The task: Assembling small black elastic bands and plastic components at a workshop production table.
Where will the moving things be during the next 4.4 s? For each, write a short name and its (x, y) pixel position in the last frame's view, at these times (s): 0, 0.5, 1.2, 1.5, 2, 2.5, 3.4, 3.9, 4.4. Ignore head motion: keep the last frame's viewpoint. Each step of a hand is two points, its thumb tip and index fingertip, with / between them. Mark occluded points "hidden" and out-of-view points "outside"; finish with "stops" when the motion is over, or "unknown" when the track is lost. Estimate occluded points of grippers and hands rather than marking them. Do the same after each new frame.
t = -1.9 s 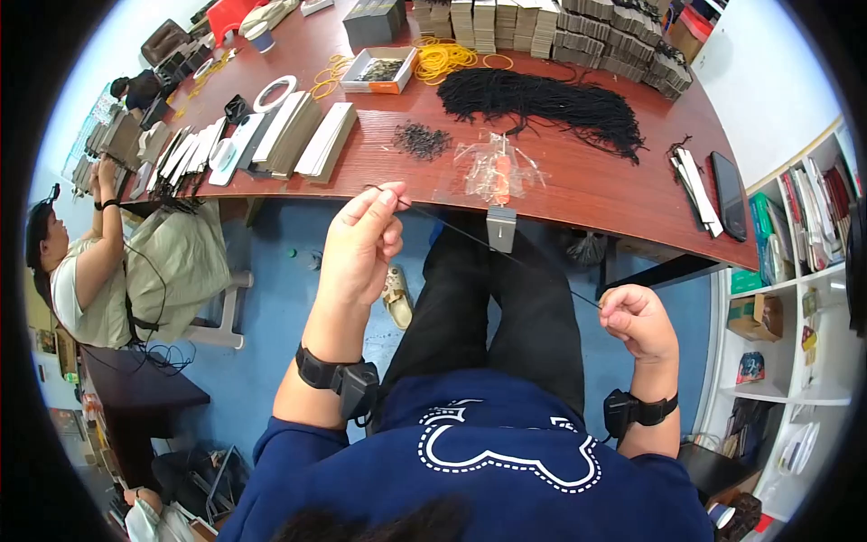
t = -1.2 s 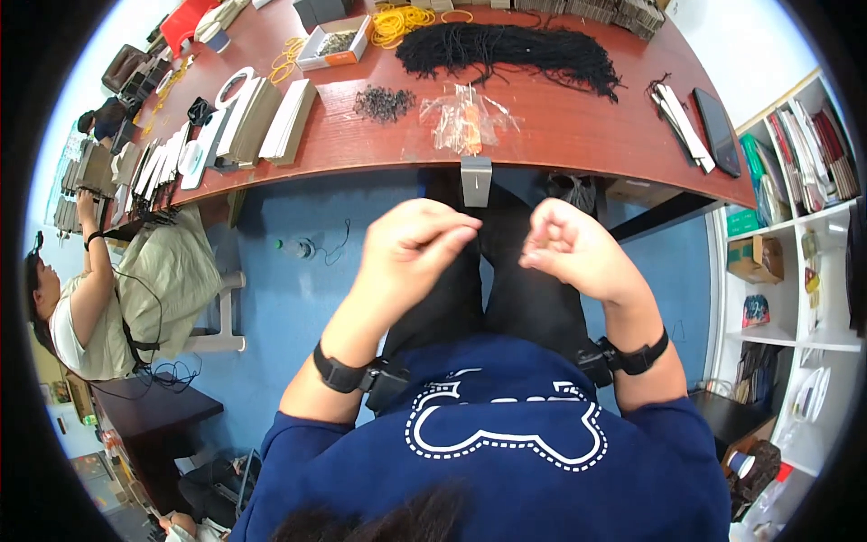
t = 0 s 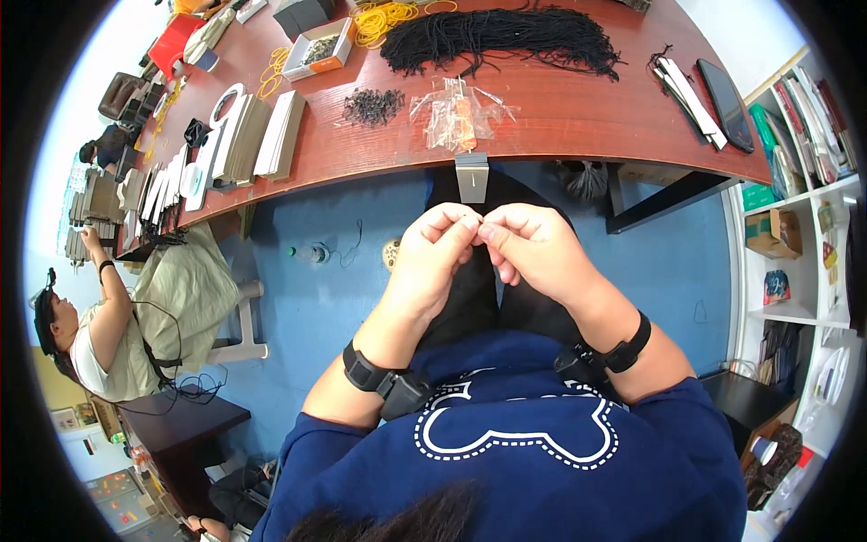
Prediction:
left hand: (474, 220)/(476, 219) (477, 210)/(480, 184) (480, 222)/(481, 221) (492, 219)/(492, 218) (309, 107)/(313, 100) (339, 104)/(334, 105) stops
right hand: (484, 227)/(478, 241) (502, 217)/(502, 230) (493, 231)/(491, 243) (512, 237)/(518, 233) (521, 226)/(522, 223) (519, 249)/(520, 248) unknown

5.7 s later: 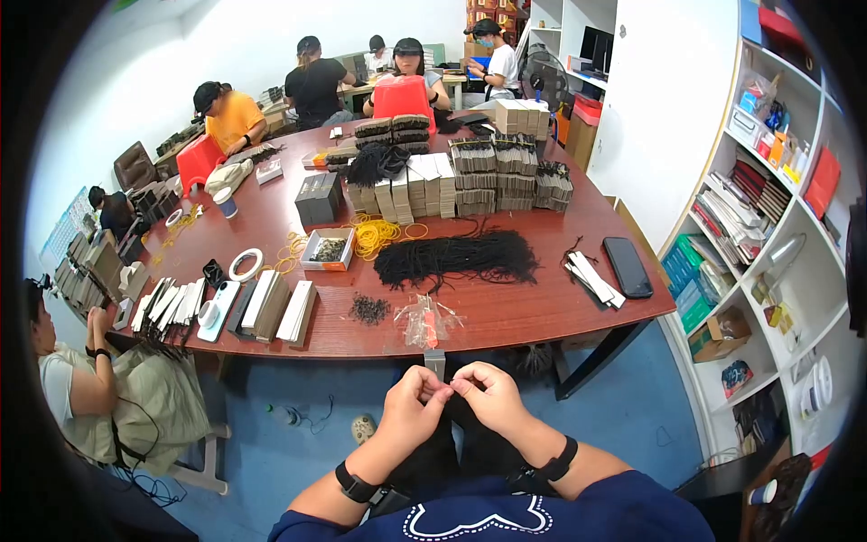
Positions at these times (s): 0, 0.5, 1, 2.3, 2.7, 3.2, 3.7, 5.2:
black elastic cord: (450, 388) (462, 382) (474, 377) (454, 390) (451, 391) (448, 391) stops
left hand: (447, 391)/(436, 387) (325, 364)/(276, 316) (435, 392)/(439, 369) (446, 399)/(445, 389) (449, 402)/(448, 401) (450, 405)/(451, 405) (440, 398)/(439, 397) (435, 394)/(433, 392)
right hand: (455, 383)/(455, 382) (470, 371)/(469, 375) (469, 377)/(471, 383) (456, 378)/(460, 381) (453, 392)/(456, 390) (455, 394)/(458, 391) (446, 385)/(447, 384) (448, 389)/(446, 396)

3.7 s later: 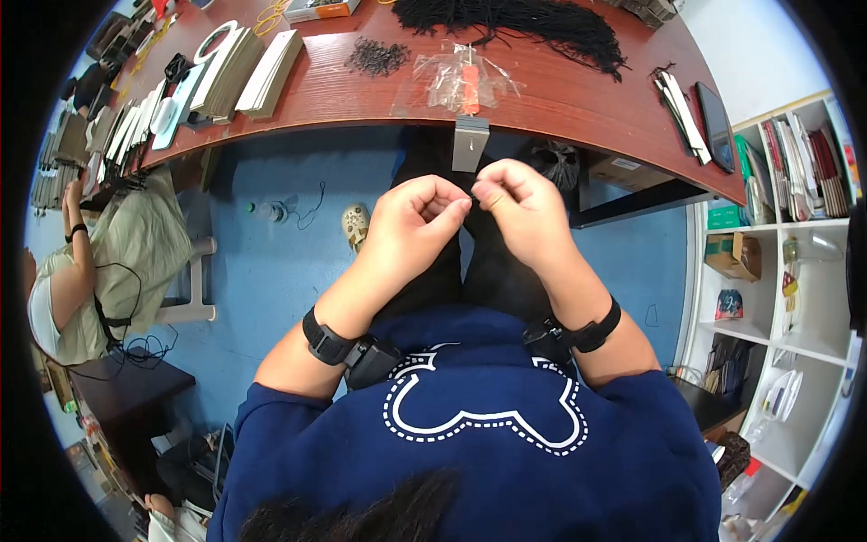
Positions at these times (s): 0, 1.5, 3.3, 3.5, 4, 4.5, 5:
black elastic cord: (473, 199) (473, 205) (471, 214) (468, 215) (467, 194) (458, 199) (458, 233)
left hand: (463, 206)/(461, 205) (460, 201)/(457, 197) (458, 214)/(468, 193) (459, 213)/(459, 206) (457, 196)/(464, 181) (453, 200)/(457, 202) (468, 236)/(467, 241)
right hand: (475, 188)/(477, 186) (483, 197)/(477, 207) (480, 206)/(476, 211) (475, 211)/(472, 217) (477, 204)/(473, 205) (461, 215)/(459, 225) (473, 220)/(478, 208)

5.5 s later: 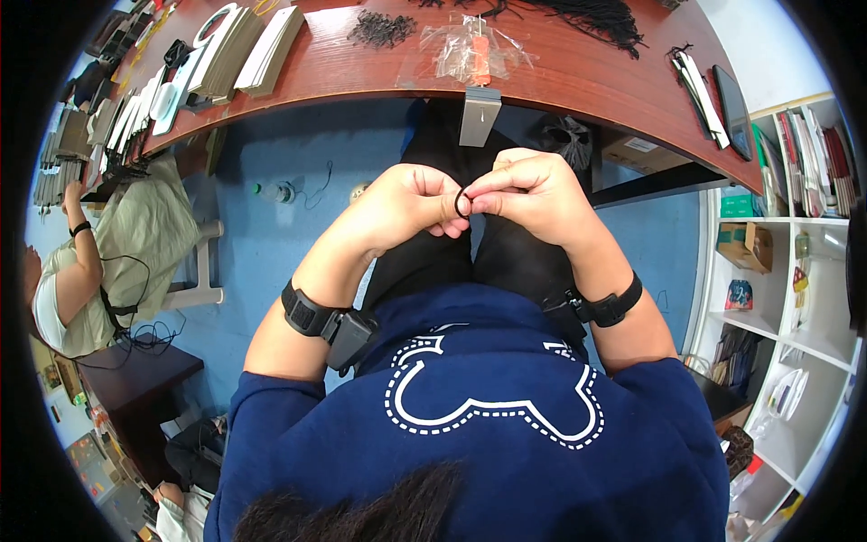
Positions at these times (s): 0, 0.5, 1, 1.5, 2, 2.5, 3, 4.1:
black elastic cord: (461, 201) (494, 190) (473, 200) (499, 194) (496, 178) (498, 190) (484, 182) (475, 200)
left hand: (470, 204)/(464, 213) (460, 199)/(460, 199) (464, 203)/(463, 204) (464, 199)/(460, 195) (470, 188)/(467, 181) (465, 191)/(465, 183) (463, 181)/(464, 178) (465, 185)/(463, 187)
right hand: (475, 207)/(470, 196) (474, 192)/(472, 190) (487, 210)/(489, 202) (484, 204)/(483, 190) (488, 186)/(492, 180) (485, 194)/(483, 185) (495, 181)/(494, 182) (492, 196)/(475, 173)

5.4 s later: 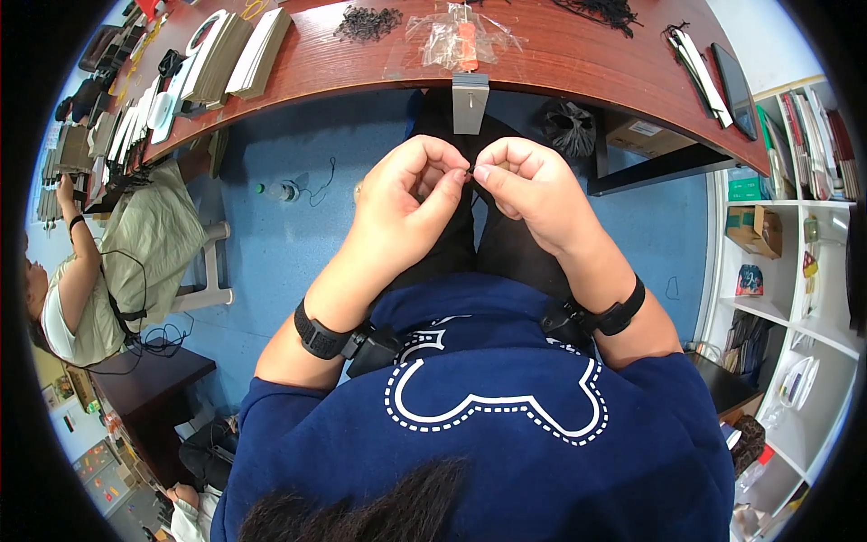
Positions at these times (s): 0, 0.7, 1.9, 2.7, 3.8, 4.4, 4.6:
black elastic cord: (471, 179) (469, 170) (476, 156) (477, 120) (468, 133) (474, 129) (476, 126)
left hand: (457, 170)/(458, 164) (455, 176)/(448, 173) (452, 178)/(452, 174) (453, 172)/(454, 160) (450, 124)/(446, 111) (461, 127)/(461, 122) (459, 125)/(459, 127)
right hand: (477, 174)/(477, 177) (475, 174)/(475, 174) (505, 130)/(486, 141) (480, 127)/(477, 112) (479, 137)/(476, 118) (475, 143)/(482, 163) (479, 144)/(489, 164)

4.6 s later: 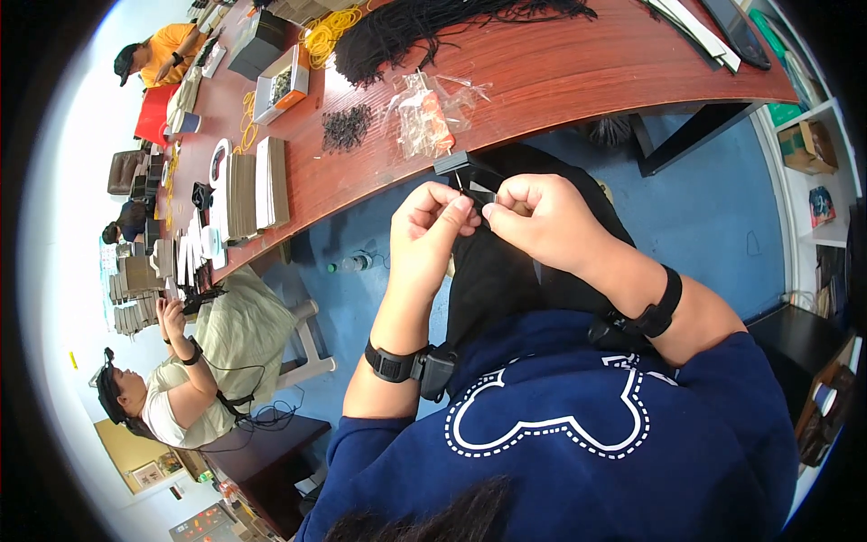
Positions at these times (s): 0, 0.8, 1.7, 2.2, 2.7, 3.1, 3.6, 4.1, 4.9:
black elastic cord: (481, 194) (506, 230) (470, 236) outside outside stops
gray paper hang tag: (481, 188) hidden (533, 252) outside (684, 11) stops
gray paper hang tag: hidden hidden hidden (262, 161) (278, 156) (484, 196) (481, 180) (473, 185) (455, 196)
black elastic cord: hidden hidden hidden hidden hidden hidden (455, 44) (529, 153) (517, 218)
left hand: (464, 199)/(466, 200) (504, 284)/(506, 266) (425, 215)/(433, 223) (269, 175)/(245, 163) (311, 188)/(297, 176) (483, 206)/(485, 203) (478, 192)/(480, 192) (497, 133)/(544, 140) (424, 215)/(426, 202)
right hand: (488, 213)/(504, 228) (511, 276)/(503, 257) (518, 265)/(544, 254) (665, 5)/outside (552, 145)/(543, 131) (493, 189)/(500, 186) (465, 46)/(481, 33) (541, 157)/(547, 148) (629, 203)/(624, 187)

